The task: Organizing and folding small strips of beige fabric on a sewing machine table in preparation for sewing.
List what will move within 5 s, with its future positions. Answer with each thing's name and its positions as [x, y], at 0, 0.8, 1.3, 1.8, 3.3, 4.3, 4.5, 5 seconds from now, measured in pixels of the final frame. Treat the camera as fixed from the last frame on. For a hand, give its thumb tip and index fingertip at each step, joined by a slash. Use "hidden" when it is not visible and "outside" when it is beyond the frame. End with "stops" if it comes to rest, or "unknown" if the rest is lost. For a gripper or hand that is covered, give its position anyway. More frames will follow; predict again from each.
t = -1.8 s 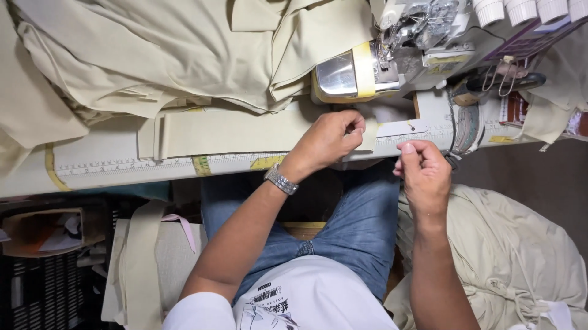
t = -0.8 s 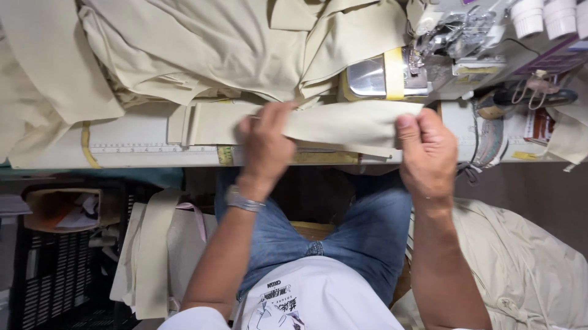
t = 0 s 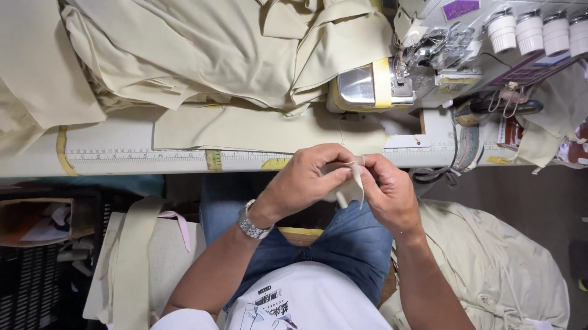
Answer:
beige fabric strip: [349, 188] [340, 185] [389, 103] [376, 56] [356, 49] [356, 49] [356, 49] hidden
beige fabric strip: [266, 131] [266, 131] [266, 131] [266, 131] [295, 133] [352, 190] [369, 169] [391, 100]
left hand: [350, 169]/[356, 166] [349, 161]/[345, 143] [396, 76]/[390, 81] [377, 24]/[371, 31] [144, 126]/[133, 112] [365, 171]/[362, 151] [365, 153]/[365, 134] [398, 76]/[391, 80]
right hand: [356, 168]/[351, 164] [365, 165]/[353, 162] [405, 104]/[411, 98] [408, 90]/[413, 100] [435, 146]/[431, 159] [367, 170]/[353, 170] [387, 158]/[377, 154] [406, 103]/[413, 98]

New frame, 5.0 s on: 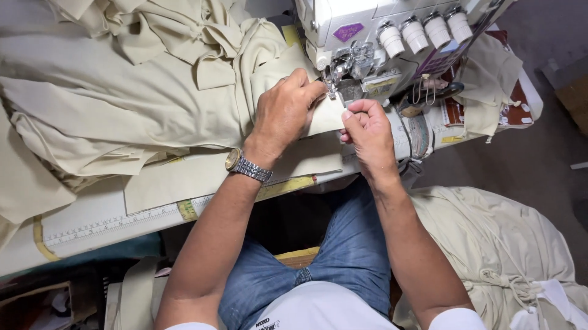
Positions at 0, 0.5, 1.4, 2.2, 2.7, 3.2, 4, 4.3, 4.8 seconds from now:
beige fabric strip: [325, 116] [300, 78] [284, 90] [284, 90] [284, 90] [284, 90] hidden hidden hidden
beige fabric strip: [216, 176] [216, 176] [228, 174] [252, 164] [321, 202] [306, 199] [327, 117] [309, 87] [276, 96]
left hand: [324, 94]/[320, 99] [296, 55]/[292, 53] [328, 161]/[328, 163] [125, 192]/[120, 172] [321, 182]/[322, 179] [318, 181]/[310, 173] [326, 94]/[322, 95] [303, 62]/[299, 66] [330, 154]/[328, 149]
right hand: [344, 114]/[349, 108] [342, 105]/[346, 110] [356, 149]/[349, 156] [376, 136]/[374, 136] [327, 179]/[320, 178] [318, 190]/[312, 186] [342, 113]/[346, 109] [339, 103]/[346, 109] [369, 153]/[370, 150]

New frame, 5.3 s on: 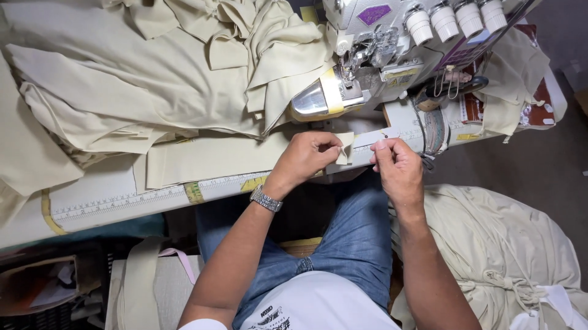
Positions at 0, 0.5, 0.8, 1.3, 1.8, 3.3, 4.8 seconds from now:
beige fabric strip: [243, 158] [267, 139] [237, 160] [324, 188] [318, 192] [315, 53] [290, 83]
beige fabric strip: hidden hidden hidden [243, 156] [243, 156] [243, 156] [263, 149]
left hand: [338, 149]/[341, 150] [169, 167]/[185, 135] [116, 160]/[104, 160] [333, 173]/[332, 171] [331, 178]/[323, 170] [306, 45]/[305, 37] [213, 158]/[220, 132]
right hand: [379, 141]/[372, 146] [379, 124]/[369, 126] [375, 146]/[368, 151] [337, 173]/[330, 173] [335, 178]/[322, 179] [371, 119]/[374, 119] [310, 140]/[305, 146]

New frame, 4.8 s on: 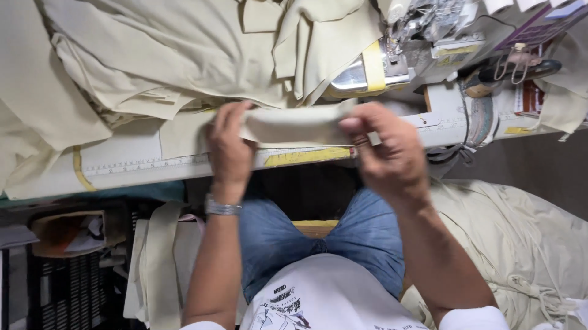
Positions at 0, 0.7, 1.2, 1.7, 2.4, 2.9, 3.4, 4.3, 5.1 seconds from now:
beige fabric strip: [294, 126] [355, 153] [368, 163] [463, 206] [351, 183] [346, 185] [341, 182] [380, 123] [395, 93]
left hand: [240, 131]/[249, 103] [320, 147]/[323, 140] [358, 165]/[351, 138] [339, 201]/[356, 187] [350, 173]/[355, 160] [352, 169]/[353, 169] [341, 162]/[340, 161] [386, 103]/[381, 101] [391, 72]/[384, 63]
right hand: [349, 119]/[341, 126] [388, 146]/[381, 146] [378, 157]/[370, 154] [568, 200]/outside [358, 167]/[351, 165] [355, 166]/[346, 166] [356, 178]/[341, 170] [379, 122]/[370, 126] [403, 102]/[399, 78]

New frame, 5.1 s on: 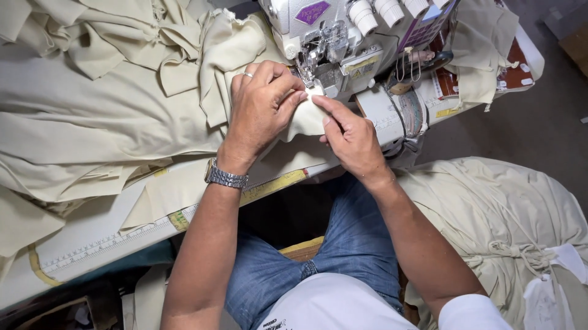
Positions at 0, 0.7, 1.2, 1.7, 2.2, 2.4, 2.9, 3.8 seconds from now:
beige fabric strip: [305, 117] [297, 108] [269, 103] [239, 97] stops
beige fabric strip: [257, 172] [257, 172] [257, 172] [261, 175] [241, 198] [281, 208] [284, 210] [312, 137]
left hand: [306, 95]/[298, 88] [295, 82]/[290, 79] unknown
right hand: [326, 118]/[316, 97] [323, 104]/[320, 96] [316, 139]/[330, 128] [362, 136]/[349, 134] [371, 149]/[370, 151] [312, 178]/[304, 179] [303, 188]/[297, 188] [331, 118]/[332, 114]

